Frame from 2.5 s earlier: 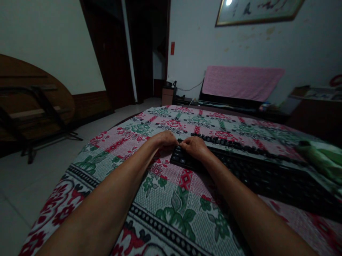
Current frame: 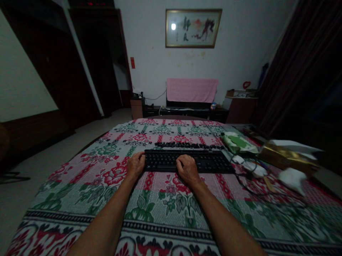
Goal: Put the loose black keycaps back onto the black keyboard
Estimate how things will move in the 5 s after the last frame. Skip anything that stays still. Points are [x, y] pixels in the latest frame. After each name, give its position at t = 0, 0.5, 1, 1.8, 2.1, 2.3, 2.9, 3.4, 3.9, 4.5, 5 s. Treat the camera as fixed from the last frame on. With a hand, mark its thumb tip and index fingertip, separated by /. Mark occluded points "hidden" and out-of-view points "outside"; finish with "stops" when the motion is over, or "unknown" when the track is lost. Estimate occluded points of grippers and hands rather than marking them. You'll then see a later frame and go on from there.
black keycap: [157, 144] [157, 144] [153, 143] [152, 145] [146, 151] [145, 151] [144, 149] [145, 149] [145, 150] stops
left hand: [144, 156]/[145, 153] [142, 147]/[143, 146] [153, 144]/[153, 142] [152, 146]/[151, 146] [146, 152]/[145, 151] [145, 154]/[145, 152] [144, 151]/[144, 150] [144, 148]/[145, 151] [144, 150]/[144, 152] [145, 153]/[143, 155] [145, 153]/[142, 155]
right hand: [180, 161]/[177, 163] [179, 158]/[176, 158] [175, 155]/[173, 155] [175, 155]/[173, 156] [175, 155]/[173, 156] [174, 155]/[172, 154] [146, 153]/[144, 149] [149, 151]/[146, 148] [149, 152]/[145, 149] [151, 152]/[148, 151] [152, 152]/[148, 151]

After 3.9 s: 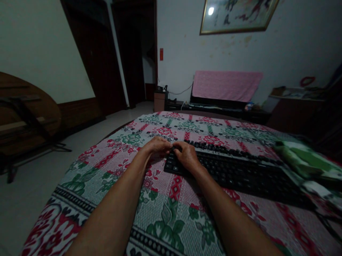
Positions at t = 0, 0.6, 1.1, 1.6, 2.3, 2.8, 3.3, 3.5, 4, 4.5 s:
right hand: [176, 150]/[172, 146] [179, 151]/[175, 149] [180, 151]/[175, 148] [192, 151]/[186, 152] [186, 153]/[179, 149] [180, 154]/[174, 150] [180, 154]/[175, 150] [179, 151]/[174, 148] [179, 150]/[174, 146] [176, 149]/[173, 145]

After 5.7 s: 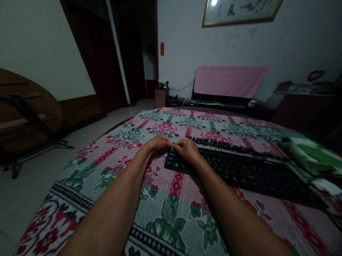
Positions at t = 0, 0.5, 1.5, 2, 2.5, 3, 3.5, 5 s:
black keycap: hidden hidden [187, 139] [187, 138] [187, 138] [178, 143] [177, 146] [177, 146]
left hand: [174, 146]/[171, 147] [174, 146]/[172, 147] [174, 139]/[174, 143] [172, 138]/[172, 143] [172, 138]/[172, 143] [175, 142]/[175, 143] [177, 146]/[175, 148] unknown
right hand: [174, 145]/[175, 147] [175, 145]/[176, 148] [194, 141]/[192, 140] [190, 140]/[189, 136] [190, 141]/[188, 139] [181, 146]/[180, 143] [180, 148]/[179, 145] [179, 147]/[180, 150]

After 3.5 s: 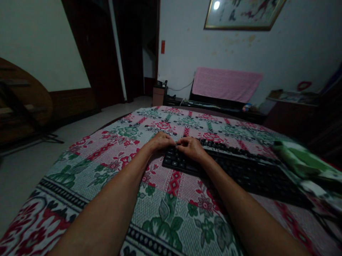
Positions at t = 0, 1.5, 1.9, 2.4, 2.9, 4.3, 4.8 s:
right hand: [178, 147]/[178, 144] [178, 145]/[178, 149] [178, 144]/[179, 150] [178, 145]/[179, 149] [178, 144]/[180, 149] [201, 137]/[199, 136] [191, 139]/[191, 138]

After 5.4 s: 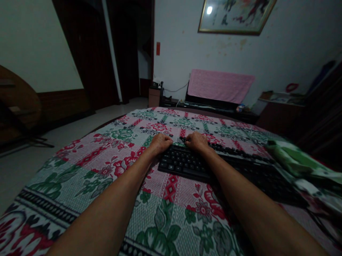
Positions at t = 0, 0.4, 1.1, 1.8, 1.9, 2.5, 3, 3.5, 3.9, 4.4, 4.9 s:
black keycap: [185, 139] [185, 139] [181, 144] [179, 145] [178, 146] stops
left hand: [171, 142]/[172, 143] [174, 140]/[175, 139] [179, 144]/[178, 146] [171, 140]/[169, 144] [169, 139]/[167, 143] [173, 144]/[171, 148] [176, 149]/[173, 148] [176, 149]/[173, 150] stops
right hand: [187, 142]/[187, 141] [186, 141]/[186, 138] [184, 148]/[183, 143] [181, 148]/[179, 146] [181, 149]/[179, 148] [179, 151]/[178, 151] [179, 152]/[177, 150] [179, 150]/[178, 151] stops

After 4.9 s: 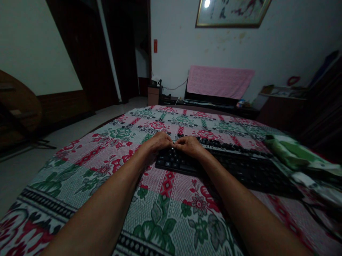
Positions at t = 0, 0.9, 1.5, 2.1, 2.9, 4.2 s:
black keycap: hidden hidden [187, 137] [186, 138] [182, 139] [179, 146]
left hand: [173, 146]/[172, 148] [172, 146]/[171, 147] [172, 140]/[173, 141] [171, 141]/[173, 141] [180, 137]/[179, 140] [174, 142]/[174, 142]
right hand: [174, 145]/[176, 148] [177, 145]/[178, 149] [191, 139]/[189, 137] [189, 140]/[189, 140] [184, 140]/[182, 139] [181, 149]/[180, 148]

